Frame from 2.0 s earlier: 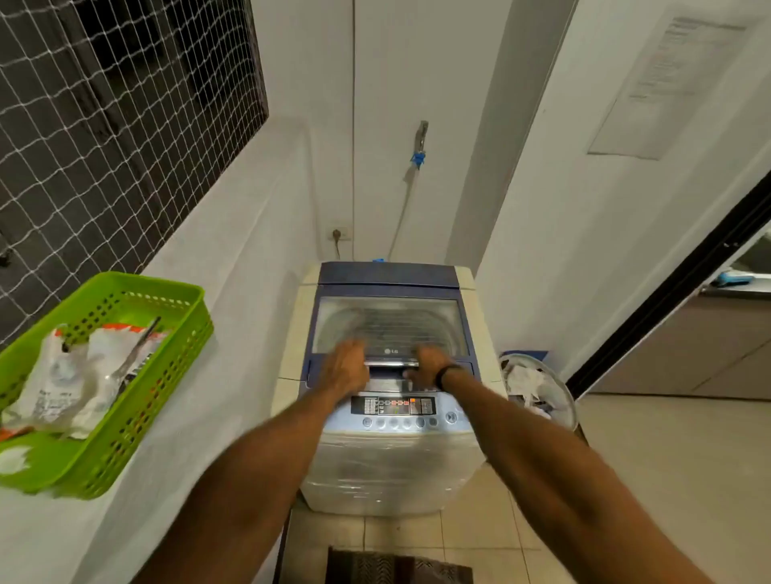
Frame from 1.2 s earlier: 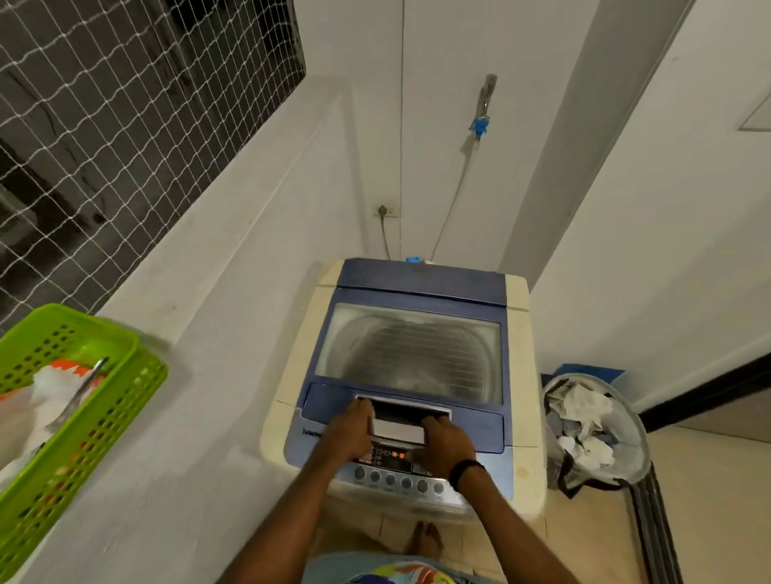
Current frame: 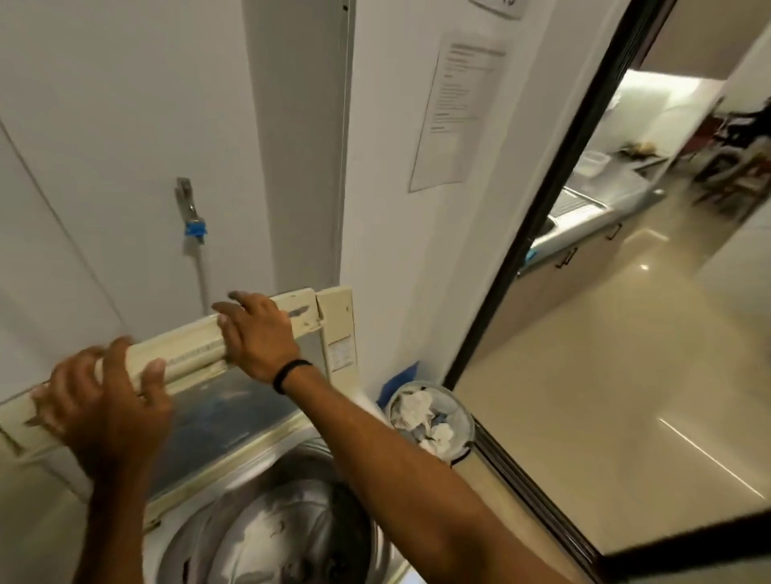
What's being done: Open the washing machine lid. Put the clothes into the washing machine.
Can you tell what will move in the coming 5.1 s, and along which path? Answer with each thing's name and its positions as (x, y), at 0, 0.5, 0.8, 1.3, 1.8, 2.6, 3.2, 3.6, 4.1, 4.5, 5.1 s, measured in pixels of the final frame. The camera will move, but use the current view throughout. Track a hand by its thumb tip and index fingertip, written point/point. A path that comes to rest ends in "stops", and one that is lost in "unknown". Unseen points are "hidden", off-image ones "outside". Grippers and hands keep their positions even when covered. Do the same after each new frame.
washing machine lid with window: (211, 397) (207, 406) (255, 403) (232, 390) stops
cream buttoned garment: (414, 408) (414, 408) (414, 408) (414, 408) (414, 408) (438, 378) (469, 338) (454, 359) (361, 455) (305, 518) (359, 502)
left hand: (152, 363)/(127, 347) (157, 374)/(109, 352) (233, 387)/(169, 380) (492, 443)/(487, 443) (451, 410)/(439, 414) (444, 378)/(447, 377) (460, 301)/(470, 301) (402, 386)/(400, 389) (327, 480)/(310, 472) (233, 582)/(243, 579) (381, 487)/(373, 492)
right hand: (226, 318)/(221, 310) (260, 352)/(257, 329) (345, 348)/(338, 332) (506, 405)/(498, 408) (491, 415)/(487, 419) (482, 411)/(478, 410) (483, 332)/(472, 335) (470, 305)/(452, 310) (350, 379)/(347, 389) (307, 419)/(308, 426) (386, 418)/(390, 426)

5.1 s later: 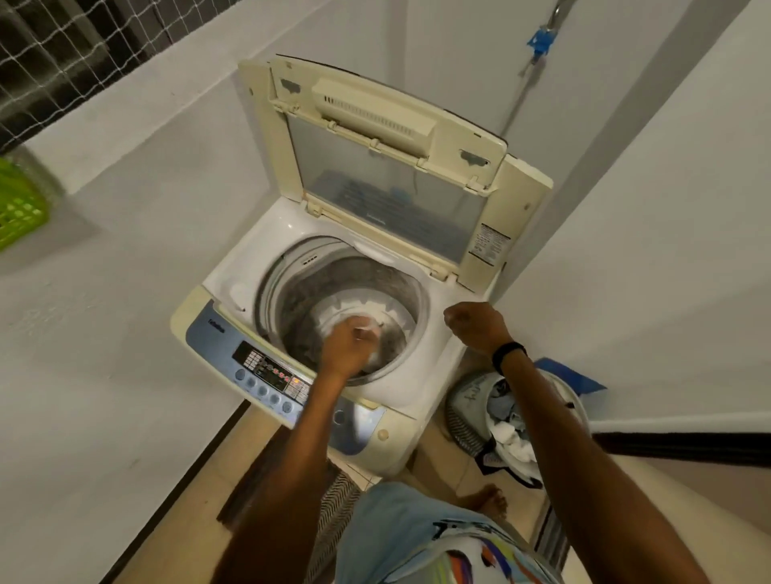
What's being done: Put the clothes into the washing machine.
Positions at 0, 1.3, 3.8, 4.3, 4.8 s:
light blue denim garment: (506, 407) (525, 400) (308, 237) (329, 278) (343, 306)
left hand: (387, 340)/(383, 338) (504, 422)/(508, 418) unknown
right hand: (456, 322)/(452, 332) (511, 409)/(508, 412) (350, 287)/(352, 274) unknown

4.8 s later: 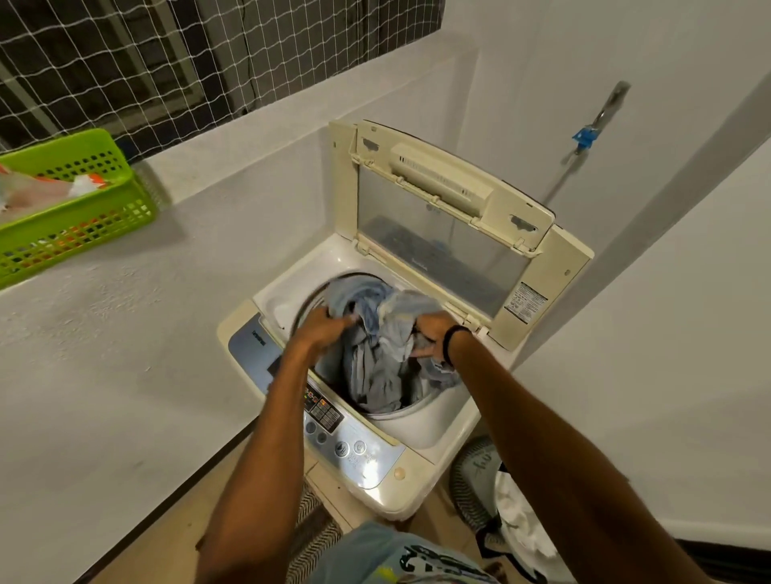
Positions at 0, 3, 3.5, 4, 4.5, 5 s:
white garment: (520, 515) (454, 381) (380, 335) (378, 373) stops
black garment: hidden (503, 488) (503, 488) (503, 488) (503, 488) (503, 472)
left hand: (356, 320)/(348, 317) (466, 361)/(432, 326) (355, 331)/(346, 316) (451, 402)/(461, 399) (549, 507)/(556, 508) (509, 485)/(507, 483)
right hand: (422, 324)/(415, 327) (512, 345)/(491, 340) (408, 325)/(422, 317) (494, 406)/(490, 406) (570, 546)/(567, 546) (501, 484)/(510, 496)

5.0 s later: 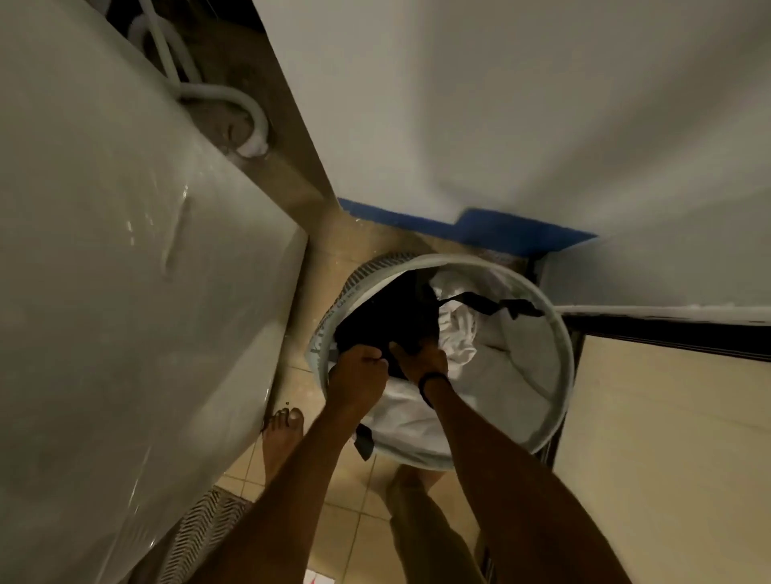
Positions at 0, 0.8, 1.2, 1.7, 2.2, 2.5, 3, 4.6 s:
black garment: (392, 319) (436, 430) hidden hidden hidden hidden hidden hidden
left hand: (380, 364)/(380, 356) (358, 508)/(368, 492) unknown
right hand: (389, 343)/(414, 345) (559, 546)/(570, 524) unknown

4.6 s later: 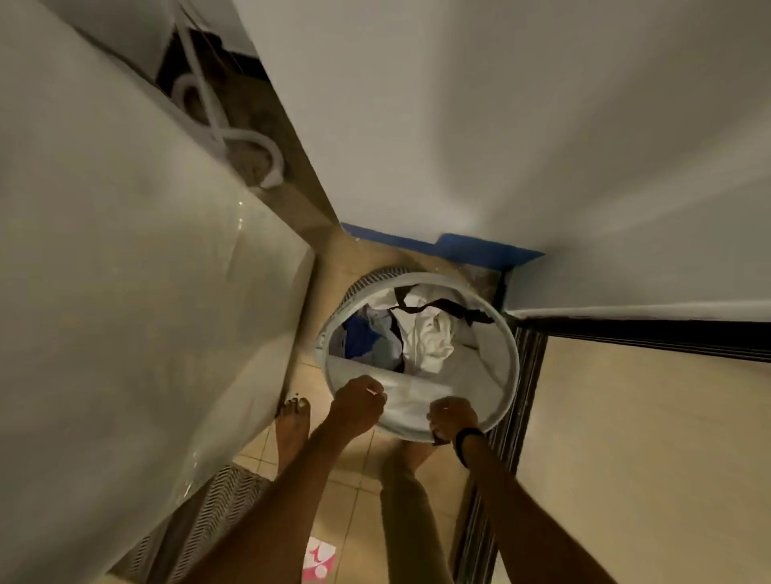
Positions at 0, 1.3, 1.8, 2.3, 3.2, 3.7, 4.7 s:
white garment: (428, 337) hidden (274, 579) outside outside stops

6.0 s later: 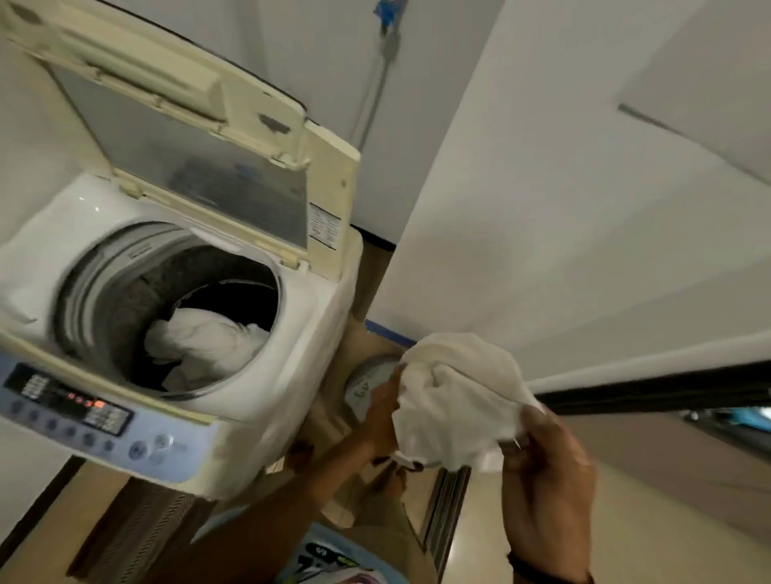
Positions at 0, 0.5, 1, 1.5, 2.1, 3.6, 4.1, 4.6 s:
white garment: hidden hidden (202, 279) (206, 337) stops
bundle of blue and grey clothes: (379, 396) (379, 396) (379, 396) (379, 396) (379, 396) (468, 404) (471, 410) (477, 423)

